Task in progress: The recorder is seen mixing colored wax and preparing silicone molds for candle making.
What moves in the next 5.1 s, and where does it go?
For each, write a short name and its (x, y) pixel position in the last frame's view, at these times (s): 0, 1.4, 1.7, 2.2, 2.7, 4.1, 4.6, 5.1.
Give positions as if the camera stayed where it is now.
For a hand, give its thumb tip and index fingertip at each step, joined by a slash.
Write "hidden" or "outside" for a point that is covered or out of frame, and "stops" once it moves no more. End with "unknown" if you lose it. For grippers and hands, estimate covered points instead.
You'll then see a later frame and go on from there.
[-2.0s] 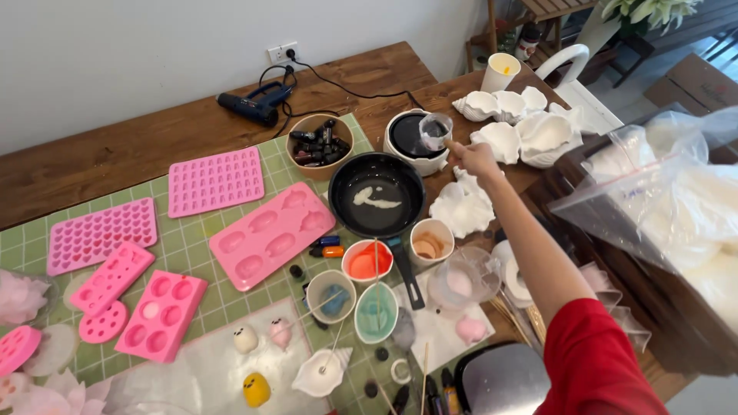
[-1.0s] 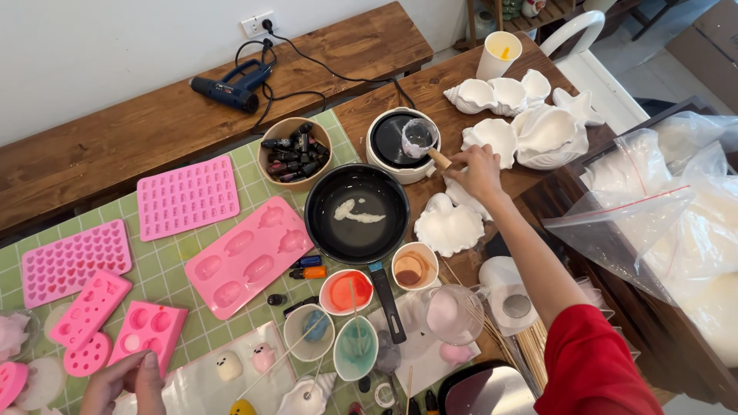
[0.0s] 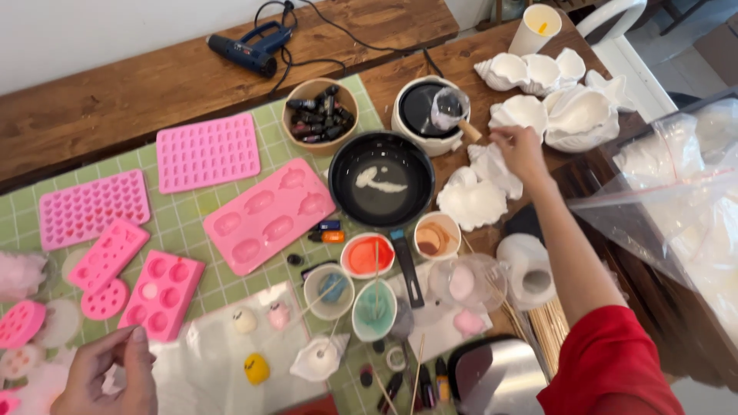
wax-coated metal spoon: (402, 331) (424, 334) (449, 332) outside outside outside outside outside
left hand: (138, 338)/(131, 339) outside outside outside outside outside outside outside
right hand: (491, 142)/(494, 135) (428, 377)/(441, 370) (456, 359)/(456, 358) outside outside outside outside outside

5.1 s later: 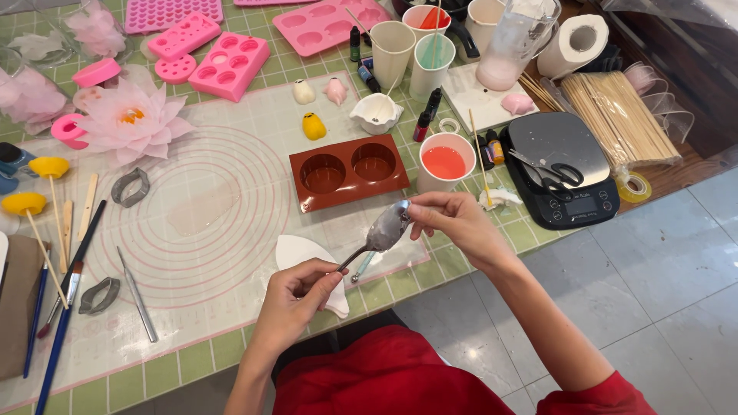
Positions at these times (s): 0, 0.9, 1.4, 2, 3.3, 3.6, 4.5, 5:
wax-coated metal spoon: (374, 242) (384, 238) (392, 232) (400, 232) (395, 238) (400, 237) (408, 233) (409, 234)
black-handled scissors: (549, 174) (549, 174) (554, 177) (560, 181) (433, 247) (435, 250) (448, 250) (453, 248)
left hand: (336, 277)/(343, 278) (352, 272)/(355, 274) (367, 273)/(372, 277) (376, 273)/(382, 280) (379, 277)/(384, 283) (384, 279)/(387, 287) (393, 273)/(399, 280) (392, 276)/(397, 283)
right hand: (414, 211)/(403, 209) (424, 209)/(411, 207) (517, 150)/(514, 143) (559, 197)/(576, 178) (424, 272)/(455, 264) (427, 270)/(455, 270) (445, 261)/(459, 278) (446, 260)/(463, 271)

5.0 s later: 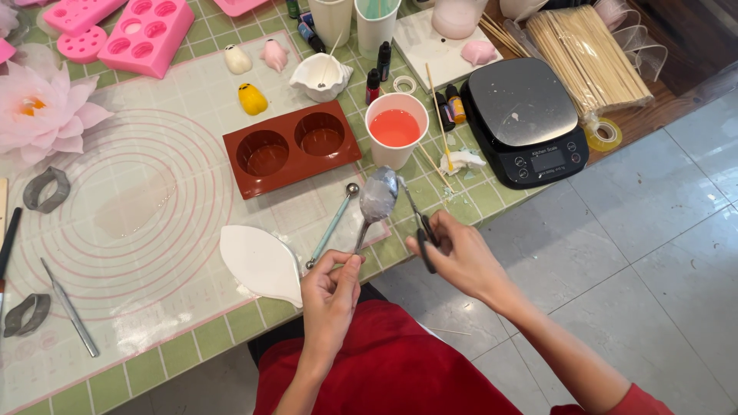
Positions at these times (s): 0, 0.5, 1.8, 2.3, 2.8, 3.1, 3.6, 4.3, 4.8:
wax-coated metal spoon: (371, 213) (375, 225) (385, 231) (385, 234) (380, 227) (376, 226) (378, 227) (377, 226) (345, 210)
black-handled scissors: (420, 224) (418, 222) (430, 221) (435, 223) (429, 230) (429, 225) (428, 223) (446, 211) (465, 209)
left hand: (357, 260)/(364, 267) (357, 270)/(362, 277) (362, 271)/(364, 280) (361, 274)/(364, 283) (358, 271)/(361, 279) (358, 270)/(363, 276) (356, 270)/(360, 278) (358, 267)/(361, 275) (328, 260)/(338, 260)
right hand: (413, 237)/(433, 246) (410, 246)/(445, 232) (419, 252)/(460, 233) (424, 239)/(461, 238) (420, 255)/(459, 246) (421, 242)/(456, 244) (418, 252)/(458, 234) (435, 233)/(477, 230) (458, 230)/(496, 217)

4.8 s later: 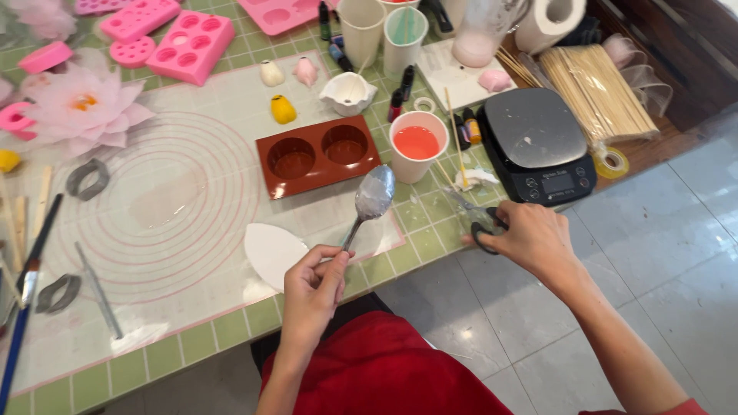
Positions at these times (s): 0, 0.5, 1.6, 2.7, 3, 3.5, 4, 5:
wax-coated metal spoon: (363, 212) (180, 219) (136, 217) (129, 227) (107, 230) (109, 234) (110, 256) (142, 235)
black-handled scissors: (476, 214) (451, 222) stops
left hand: (345, 257)/(353, 258) (172, 280)/(179, 269) (88, 245)/(106, 230) (91, 257)/(98, 245) (71, 266)/(79, 251) (72, 268)/(78, 255) (69, 296)/(76, 280) (105, 269)/(113, 258)
right hand: (467, 239)/(504, 228) (463, 217)/(476, 210) (353, 224)/(354, 221) (354, 218)/(354, 222) stops

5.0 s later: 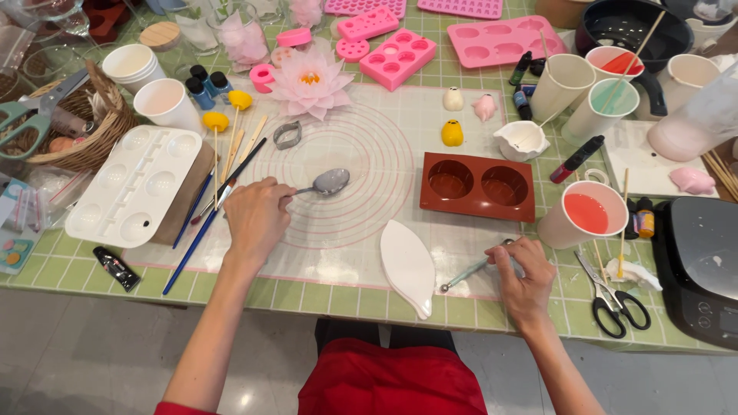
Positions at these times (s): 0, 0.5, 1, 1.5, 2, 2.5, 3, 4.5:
wax-coated metal spoon: (316, 187) (323, 182) (333, 182) (341, 177) (325, 159) (319, 167) (309, 160) (323, 140)
left hand: (283, 201)/(291, 196) (291, 195)/(300, 189) (300, 191)/(308, 186) (306, 187)/(315, 182) (295, 171)/(303, 165) (288, 172)/(297, 167) (279, 169)/(286, 162) (291, 156)/(299, 149)

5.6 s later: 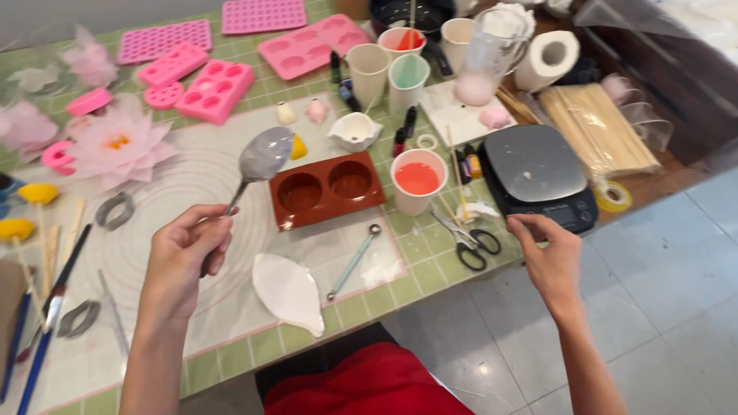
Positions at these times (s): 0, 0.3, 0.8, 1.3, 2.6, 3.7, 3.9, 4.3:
wax-coated metal spoon: (248, 178) (333, 150) (410, 165) (480, 165) (466, 160) (455, 149) stops
left hand: (225, 223)/(231, 214) (302, 188)/(307, 183) (381, 211)/(390, 198) (461, 212)/(454, 198) (408, 287)/(402, 262) (244, 287)/(238, 277) (171, 299)/(161, 296) (153, 295)/(138, 289)
right hand: (512, 222)/(514, 214) (482, 228)/(485, 221) (483, 222)/(485, 212) (480, 210)/(470, 199) (467, 173)/(465, 175) (477, 160)/(479, 161) (468, 183)/(468, 185) (354, 234)/(359, 229)

